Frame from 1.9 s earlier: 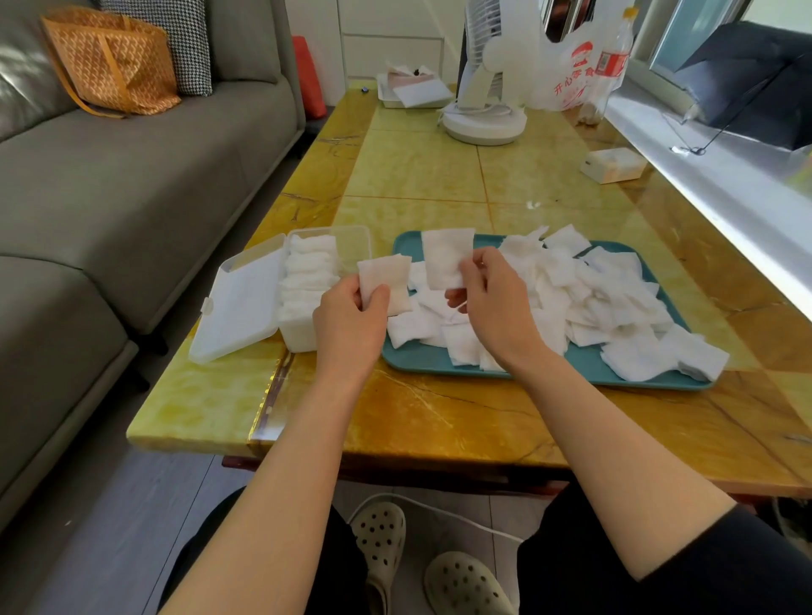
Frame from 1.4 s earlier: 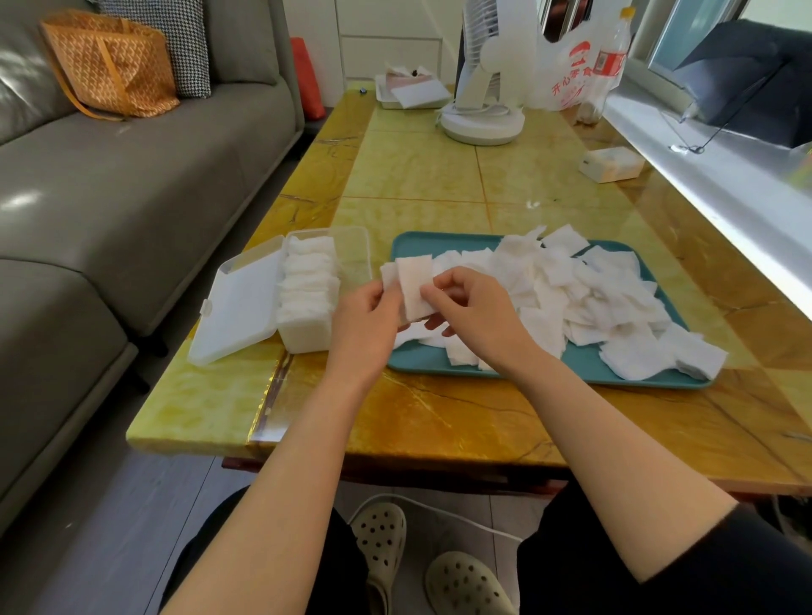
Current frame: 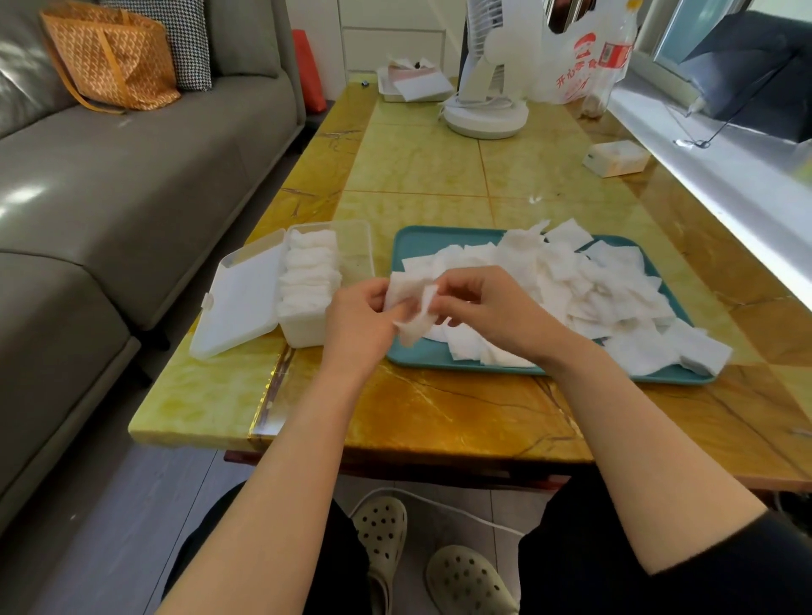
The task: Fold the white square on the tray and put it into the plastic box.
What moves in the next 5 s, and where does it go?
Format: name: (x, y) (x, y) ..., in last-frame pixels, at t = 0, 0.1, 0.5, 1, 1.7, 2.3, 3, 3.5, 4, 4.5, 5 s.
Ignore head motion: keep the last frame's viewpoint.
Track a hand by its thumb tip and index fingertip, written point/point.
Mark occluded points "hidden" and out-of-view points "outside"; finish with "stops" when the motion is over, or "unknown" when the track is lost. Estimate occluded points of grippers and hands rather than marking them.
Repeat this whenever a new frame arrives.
stack of white cotton squares: (401, 292) (404, 294) (414, 293) (428, 311) (426, 309) (436, 309) (429, 306) (429, 305) (441, 303) (431, 294) (427, 295)
white cotton square: (417, 316) (422, 308) (434, 307) hidden hidden hidden hidden hidden hidden hidden hidden
white cotton square: hidden hidden hidden hidden hidden (494, 319) (486, 321) (471, 275) (451, 301) hidden hidden
left hand: (415, 301)/(421, 284) (427, 300)/(432, 287) (420, 282)/(441, 299) (427, 298)/(433, 299) (425, 295)/(426, 292) (436, 295)/(441, 302) (428, 292)/(425, 300) (428, 295)/(425, 304) (434, 278)/(443, 303) (433, 288)/(438, 285) (427, 290)/(428, 286)
right hand: (425, 300)/(421, 308) (428, 288)/(424, 291) (438, 288)/(439, 284) (446, 278)/(435, 276) (523, 339)/(484, 318) (508, 329)/(502, 297) (501, 313)/(495, 299) (475, 268)/(464, 272) (448, 293)/(456, 304) (461, 320)/(472, 299) (463, 322)/(474, 313)

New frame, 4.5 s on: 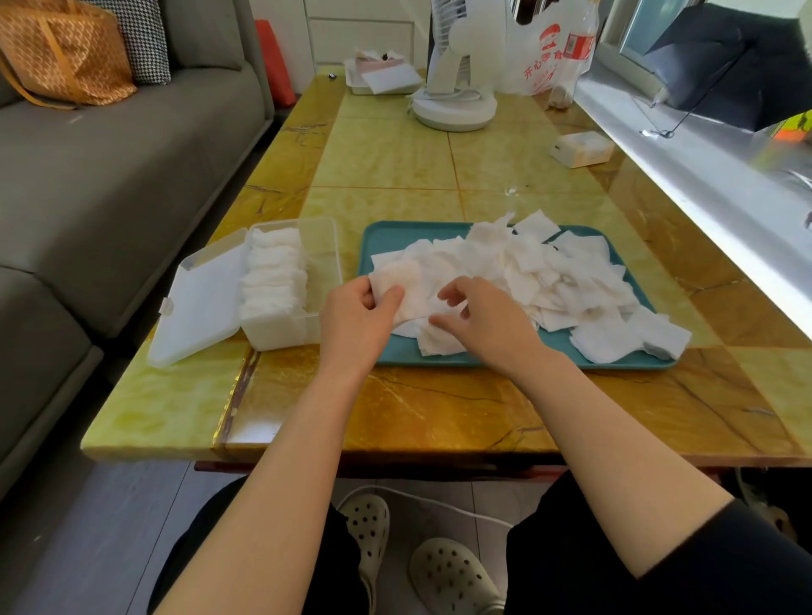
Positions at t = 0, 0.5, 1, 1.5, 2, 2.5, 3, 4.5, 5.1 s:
stack of white cotton squares: (397, 290) (393, 292) (394, 293) (386, 284) (400, 288) (382, 310) (295, 261) (305, 309) (305, 309)
white cotton square: hidden (441, 322) (446, 283) (407, 273) hidden hidden hidden hidden hidden
left hand: (399, 284)/(404, 281) (393, 286)/(395, 282) (394, 285)/(394, 280) (397, 281)/(408, 278) (379, 250)/(413, 277) (383, 313)/(398, 300) (303, 311)/(296, 297) (379, 314)/(390, 300) (391, 324)/(396, 303)
right hand: (430, 315)/(441, 293) (433, 317)/(444, 307) (455, 281)/(451, 284) (415, 288)/(409, 291) (414, 293)/(421, 302) (382, 304)/(378, 285) (328, 263)/(325, 246) (398, 325)/(400, 280) (409, 314)/(419, 313)

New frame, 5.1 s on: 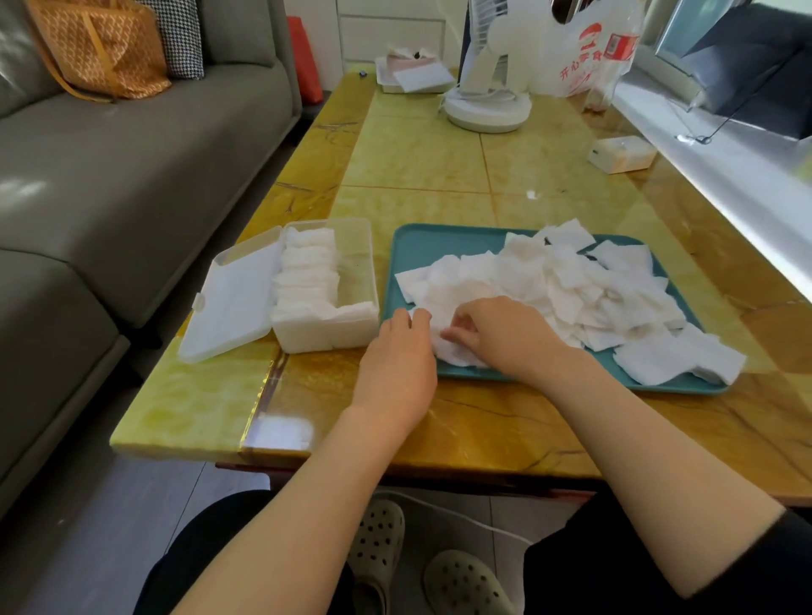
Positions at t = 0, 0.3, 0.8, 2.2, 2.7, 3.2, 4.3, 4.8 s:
stack of white cotton squares: hidden (446, 281) (470, 281) (413, 299) (410, 299) (408, 299) (417, 299) (417, 298)
white cotton square: hidden hidden hidden hidden (458, 331) (432, 297) hidden hidden
white cotton square: hidden hidden hidden hidden hidden (452, 352) (457, 348) (462, 304)
left hand: (424, 333)/(429, 311) (427, 333)/(431, 324) (438, 316)/(434, 319) (412, 294)/(413, 297) (403, 291)/(408, 296) (411, 305)/(426, 304) (419, 297)/(423, 288) (414, 296)/(418, 305)
right hand: (441, 323)/(451, 322) (440, 321)/(450, 267) (484, 273)/(485, 291) (481, 277)/(479, 282) (468, 329)/(465, 328) (442, 293)/(442, 306) (436, 367)/(443, 327) (474, 291)/(478, 301)

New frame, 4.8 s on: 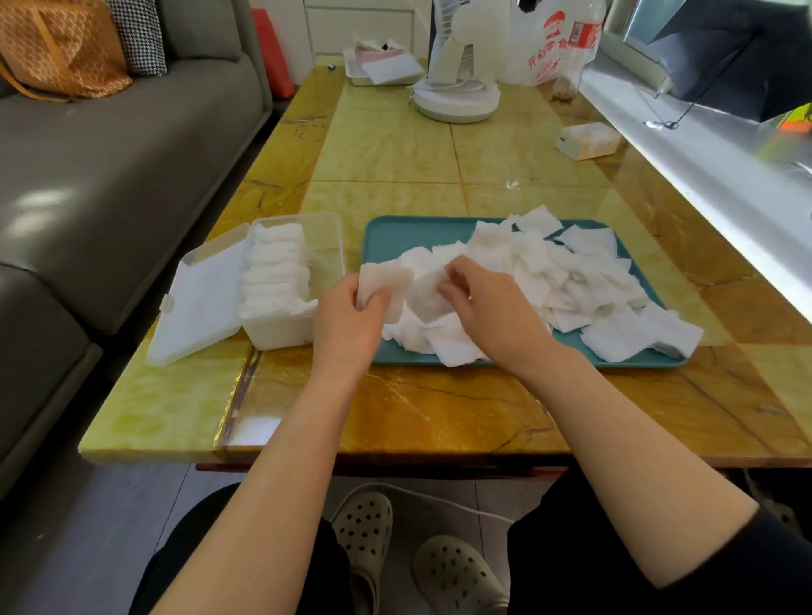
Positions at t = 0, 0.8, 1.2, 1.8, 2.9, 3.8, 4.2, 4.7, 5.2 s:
stack of white cotton squares: (386, 289) (401, 312) (403, 310) (418, 325) (383, 295) (374, 291) (370, 290) (367, 287) (383, 285)
white cotton square: (430, 293) (422, 321) (423, 319) hidden hidden hidden hidden hidden hidden
white cotton square: hidden hidden hidden hidden hidden hidden (417, 342) (420, 308) (414, 291)
left hand: (382, 287)/(387, 296) (410, 314)/(430, 316) (417, 313)/(436, 313) (419, 302)/(436, 312) (380, 283)/(376, 276) (371, 279)/(366, 272) (365, 277)/(362, 276) (361, 275)/(357, 270) (389, 290)/(400, 286)
right hand: (441, 279)/(446, 289) (423, 300)/(421, 301) (426, 295)/(422, 295) (423, 298)/(428, 298) (453, 313)/(444, 316) (420, 292)/(424, 280) (439, 347)/(412, 322) (442, 293)/(433, 283) (432, 280)/(423, 272)

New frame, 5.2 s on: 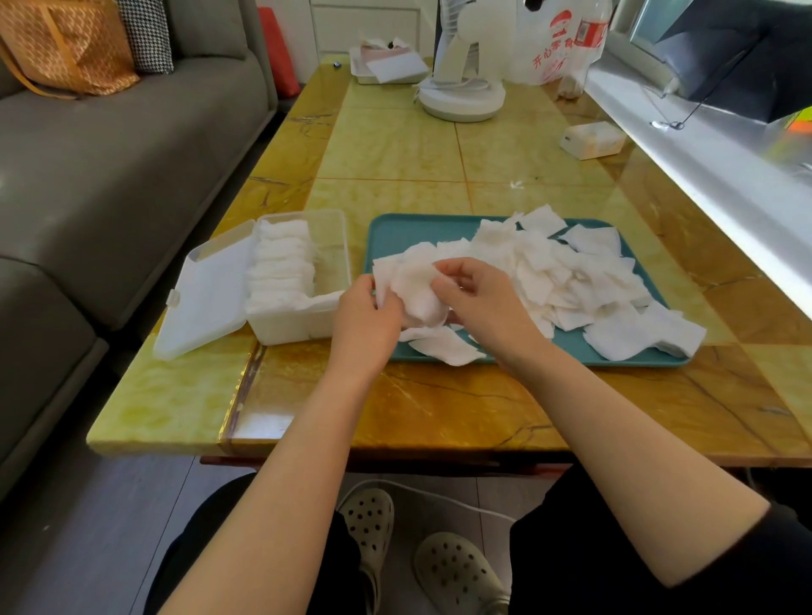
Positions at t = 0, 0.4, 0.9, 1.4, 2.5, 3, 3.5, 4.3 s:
stack of white cotton squares: (387, 281) (390, 285) (410, 283) (396, 278) (429, 317) (443, 313) (451, 305) (430, 306)
white cotton square: (417, 288) (418, 268) hidden hidden hidden hidden hidden hidden
white cotton square: (448, 346) (448, 346) (448, 346) (433, 340) (446, 306) hidden hidden hidden
left hand: (393, 287)/(404, 283) (396, 273)/(418, 282) (428, 267)/(438, 284) (401, 270)/(407, 280) (430, 301)/(449, 311) (433, 294)/(456, 287) (427, 292)/(452, 287) (436, 295)/(430, 277)
right hand: (435, 277)/(427, 269) (427, 275)/(422, 280) (421, 283)/(432, 302) (445, 357)/(438, 347) (436, 290)/(450, 285) (447, 281)/(456, 284) (458, 278)/(466, 266) (469, 285)/(469, 280)

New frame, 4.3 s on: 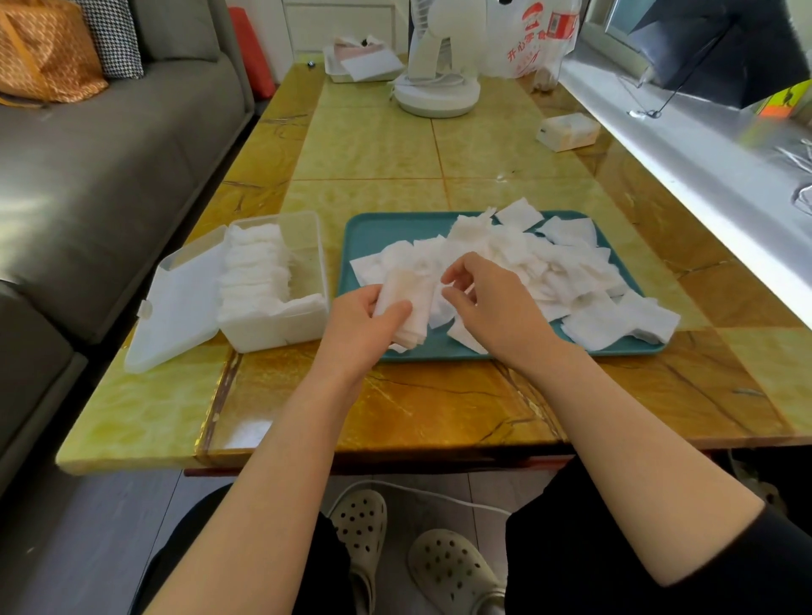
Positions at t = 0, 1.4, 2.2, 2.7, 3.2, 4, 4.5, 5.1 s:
stack of white cotton squares: (405, 306) (378, 286) (412, 318) (399, 303) (369, 283) (363, 280) (376, 281) (400, 286)
white cotton square: hidden (443, 276) (426, 298) hidden hidden hidden hidden hidden
white cotton square: hidden hidden hidden hidden (393, 338) (431, 325) (434, 342) (411, 289)
left hand: (410, 294)/(404, 276) (378, 282)/(371, 274) (408, 304)/(430, 305) (406, 280)/(412, 295) (366, 273)/(363, 271) (359, 270)/(359, 270) (372, 269)/(380, 266) (407, 291)/(412, 274)
right hand: (443, 282)/(443, 277) (446, 271)/(451, 276) (413, 314)/(429, 273) (402, 278)/(398, 265) (391, 343)/(391, 321) (438, 281)/(422, 276) (426, 333)/(435, 313) (421, 265)/(432, 234)

